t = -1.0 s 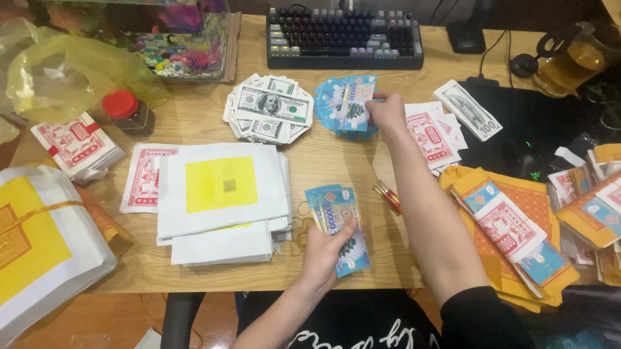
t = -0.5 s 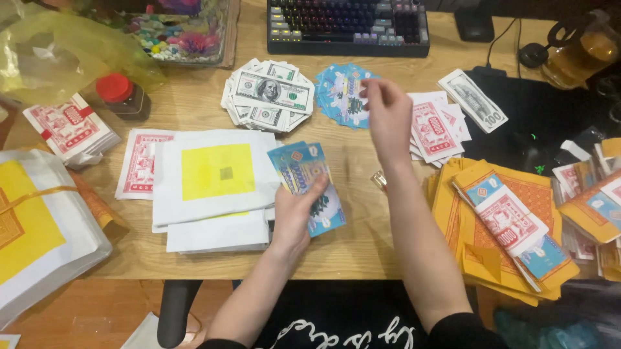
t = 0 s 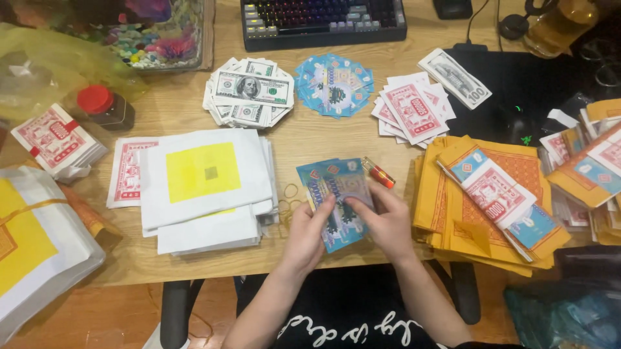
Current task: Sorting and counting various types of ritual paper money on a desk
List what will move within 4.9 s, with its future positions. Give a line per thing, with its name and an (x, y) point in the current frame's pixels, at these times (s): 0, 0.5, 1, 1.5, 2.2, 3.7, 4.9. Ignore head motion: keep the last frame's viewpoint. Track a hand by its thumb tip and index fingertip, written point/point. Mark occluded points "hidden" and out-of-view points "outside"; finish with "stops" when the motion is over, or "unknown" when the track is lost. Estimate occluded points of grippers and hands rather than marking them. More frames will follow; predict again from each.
stack of blue ritual banknotes: (335, 204) (309, 202) (319, 204) (324, 209) (322, 210) (328, 211) (303, 207)
small bunch of blue ritual banknotes: hidden (382, 199) (363, 205) (366, 214) (381, 202) (426, 205) (365, 190)
left hand: (335, 190)/(340, 196) (332, 195)/(328, 194) (343, 195)/(338, 194) (358, 208)/(347, 201) (350, 208)/(339, 196) (347, 216)/(347, 194) (329, 196)/(320, 188)
right hand: (343, 199)/(350, 185) (386, 190)/(395, 174) (354, 209)/(365, 195) (356, 212)/(358, 197) (371, 207)/(387, 173) (409, 208)/(403, 188) (359, 186)/(353, 168)

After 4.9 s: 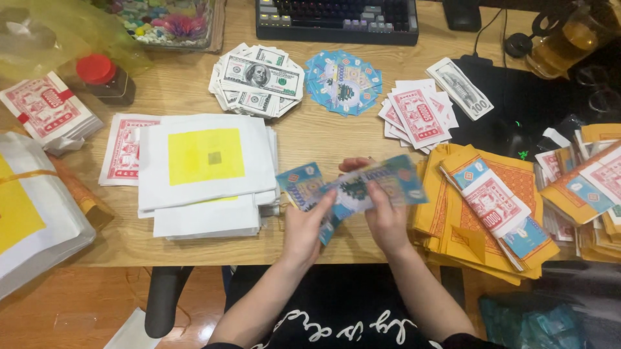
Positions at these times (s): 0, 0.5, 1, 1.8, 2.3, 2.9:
stack of blue ritual banknotes: (310, 199) (301, 189) (303, 188) (351, 207) (340, 190) (164, 91)
small bunch of blue ritual banknotes: (377, 186) (361, 55) (342, 74) stops
left hand: (338, 190)/(328, 181) (319, 178)/(322, 174) (325, 179)/(325, 175) (343, 197)/(344, 224) (338, 195)/(348, 209) (165, 123)/(165, 107)
right hand: (371, 182)/(365, 164) (381, 68)/(389, 65) (356, 83)/(360, 80) (360, 209)/(377, 225) (352, 208)/(363, 198) (373, 233)/(365, 208)

